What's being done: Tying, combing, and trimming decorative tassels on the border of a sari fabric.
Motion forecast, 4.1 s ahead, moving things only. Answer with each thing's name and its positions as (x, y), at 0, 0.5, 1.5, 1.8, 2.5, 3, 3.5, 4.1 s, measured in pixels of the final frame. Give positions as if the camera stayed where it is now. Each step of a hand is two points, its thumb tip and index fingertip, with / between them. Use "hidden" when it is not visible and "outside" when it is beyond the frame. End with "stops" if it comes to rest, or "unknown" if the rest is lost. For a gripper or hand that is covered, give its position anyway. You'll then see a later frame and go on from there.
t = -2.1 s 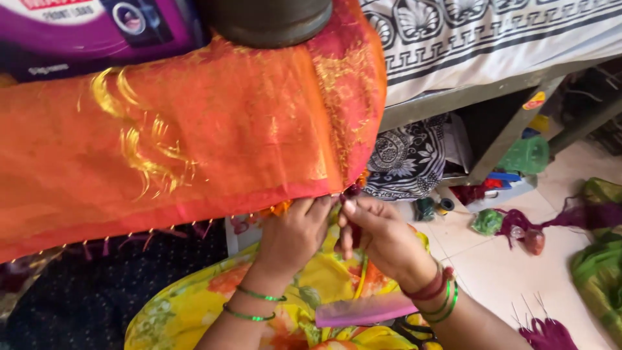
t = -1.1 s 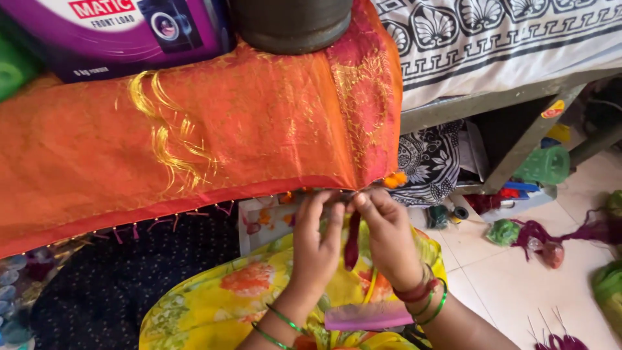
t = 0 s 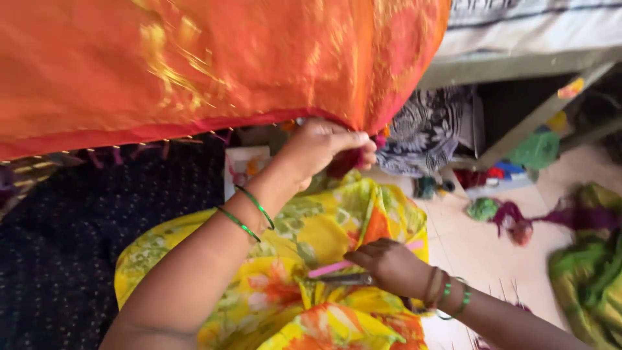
pink comb: (365, 260) (423, 185) (425, 153) (417, 206) (349, 272) stops
maroon thread bundle: (348, 159) (354, 169) (348, 178) (349, 184) (353, 224) (376, 187) (375, 193) (373, 201)
left hand: (360, 135)/(367, 146) (360, 142)/(366, 147) (359, 147)/(359, 155) (358, 148)/(364, 157) (361, 193)/(366, 195) (371, 169)/(382, 171) (378, 157)/(379, 166) (367, 165)/(369, 168)
right hand: (367, 269)/(348, 253) (408, 194)/(383, 182) (399, 175)/(378, 161) (397, 227)/(375, 220) (373, 161)/(359, 168) (378, 181)/(363, 187) (368, 113)/(362, 104) (320, 139)/(303, 139)

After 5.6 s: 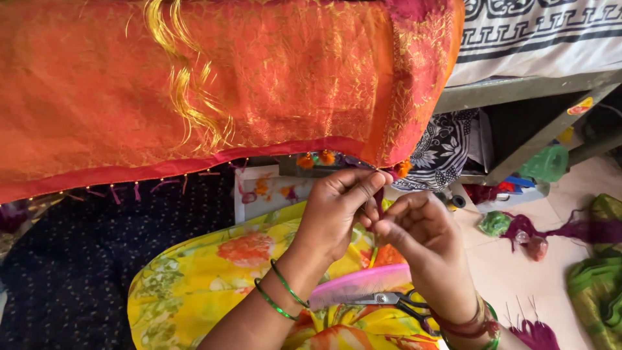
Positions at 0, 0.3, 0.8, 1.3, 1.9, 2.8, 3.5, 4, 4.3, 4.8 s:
maroon thread bundle: (377, 206) (382, 214) (375, 195) (353, 212) (362, 195) (351, 197) (359, 206) (355, 197) (344, 217) hidden
gold thread strand: (377, 220) (376, 223) (386, 218) (387, 202) (373, 212) (394, 206) (370, 221) (406, 204) (407, 162) hidden
left hand: (377, 177)/(386, 180) (379, 175)/(387, 178) (371, 173)/(383, 177) (375, 170)/(380, 176) (380, 168)/(388, 168) (369, 164)/(376, 168) (376, 173)/(382, 176) (368, 168)/(375, 174) (383, 179)/(383, 185) (360, 172)/(366, 174)
right hand: (384, 227)/(395, 215) (382, 225)/(384, 211) (401, 228)/(399, 225) (409, 211)/(410, 206) (383, 224)/(387, 224) (420, 221)/(417, 216) (384, 230)/(388, 225) (437, 214)/(438, 209) (438, 158)/(435, 155) (347, 152)/(336, 147)

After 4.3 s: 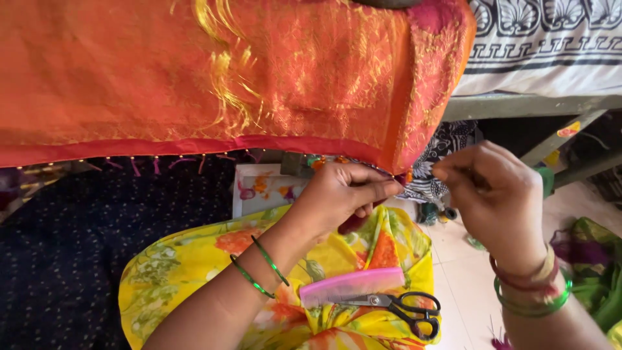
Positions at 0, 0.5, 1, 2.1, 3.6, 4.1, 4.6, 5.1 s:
maroon thread bundle: (354, 222) hidden hidden hidden hidden (352, 222) (362, 195) (361, 211)
gold thread strand: (418, 173) hidden hidden hidden hidden (375, 187) (369, 187) (365, 184)
left hand: (394, 188)/(393, 194) (371, 180)/(375, 182) (361, 179)/(361, 169) (360, 183)/(357, 181) (360, 192)/(364, 178) (366, 195)/(370, 191) (367, 191)/(365, 184) (365, 185)/(355, 180)
right hand: (448, 171)/(445, 168) (364, 159)/(355, 153) (356, 146)/(355, 141) (370, 178)/(351, 165) (366, 181)/(360, 169) (399, 196)/(383, 185) (384, 193)/(383, 185) (381, 188)/(376, 188)

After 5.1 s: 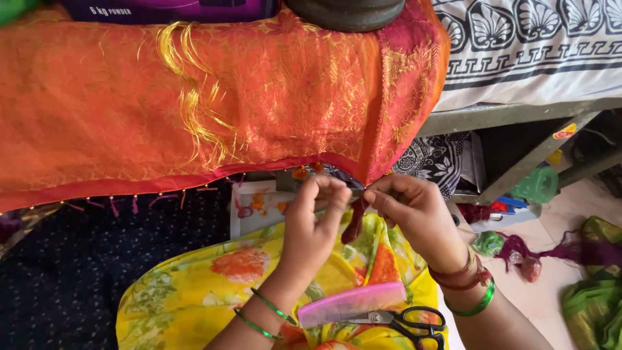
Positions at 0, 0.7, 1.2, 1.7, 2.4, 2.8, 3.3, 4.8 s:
maroon thread bundle: (354, 222) (345, 215) (354, 221) (364, 228) (370, 230) (370, 227) stops
gold thread strand: (356, 195) (366, 197) (374, 198) hidden hidden (371, 207) (370, 195) (356, 185)
left hand: (354, 197)/(344, 192) (363, 206)/(354, 205) (372, 208)/(372, 202) (361, 201)/(360, 204) (367, 218)/(370, 213) (367, 209)/(369, 194) (361, 199)/(355, 193) (360, 200)/(356, 202)
right hand: (372, 198)/(368, 198) (368, 198)/(367, 194) (392, 207)/(386, 201) (377, 208)/(362, 195) (390, 184)/(387, 180) (380, 209)/(378, 205) (389, 204)/(384, 193) (374, 204)/(370, 193)

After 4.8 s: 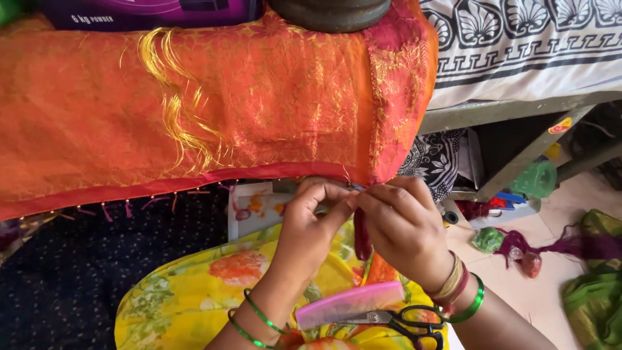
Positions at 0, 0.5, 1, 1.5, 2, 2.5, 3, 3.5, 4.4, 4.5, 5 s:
black-handled scissors: (389, 318) (389, 318) (389, 318) (389, 318) (389, 318) (389, 318) (390, 320) (397, 316) (435, 300) (435, 273) (433, 257)
maroon thread bundle: (362, 233) (362, 233) (362, 233) (362, 233) (362, 233) (365, 205) (363, 176) (371, 175) (356, 180) (357, 178) (340, 197)
gold thread strand: (350, 185) (370, 202) (380, 206) (392, 195) (378, 201) (366, 210) (366, 190) (365, 172) (356, 174) (352, 177) hidden
left hand: (355, 200)/(351, 202) (366, 207)/(360, 205) (376, 213)/(372, 208) (372, 217)/(366, 211) (360, 197)/(351, 201) (357, 210)/(353, 210) (362, 173)/(360, 174) (361, 179)/(355, 183) (352, 180)/(348, 181) (346, 185)/(341, 187) (337, 187)/(333, 188)
right hand: (369, 204)/(364, 194) (384, 207)/(379, 194) (395, 216)/(396, 198) (418, 195)/(418, 186) (403, 210)/(406, 208) (377, 225)/(378, 220) (412, 349)/(403, 336) (427, 340)/(427, 330) (454, 338)/(450, 335) (450, 329)/(460, 318) (442, 302)/(457, 295)

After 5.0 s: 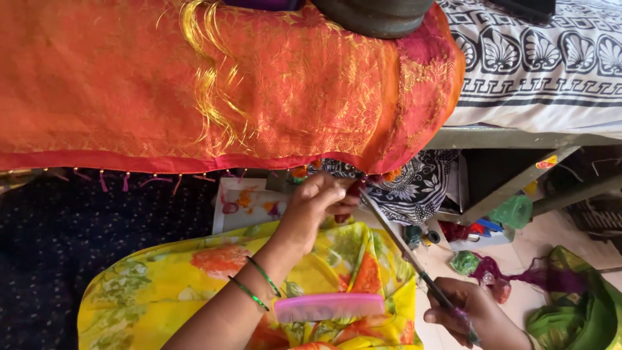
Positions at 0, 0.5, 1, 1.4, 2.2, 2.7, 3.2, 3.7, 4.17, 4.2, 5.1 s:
black-handled scissors: (423, 274) (450, 244) (418, 206) (402, 204) (362, 324) stops
maroon thread bundle: (347, 202) (365, 177) (345, 200) (346, 196) (294, 275) (294, 224) (338, 230) (404, 239) (416, 267) (417, 268) (399, 252)
left hand: (339, 193)/(334, 194) (359, 177)/(367, 177) (351, 187)/(358, 193) (351, 189)/(359, 193) (293, 292)/(298, 300) (264, 233)/(275, 236) (299, 236)/(299, 224) (335, 259)/(328, 256) (362, 179)/(359, 172) (360, 179)/(359, 175) (341, 173)/(344, 171)
right hand: (425, 319)/(440, 314) (457, 295)/(472, 264) (429, 259)/(442, 229) (412, 252)/(440, 230) (373, 310)/(362, 301) (324, 219)/(317, 213) (361, 213)/(361, 212) (476, 218)/(480, 217) (450, 253)/(447, 248) (451, 254)/(448, 249) (409, 243)/(405, 236)

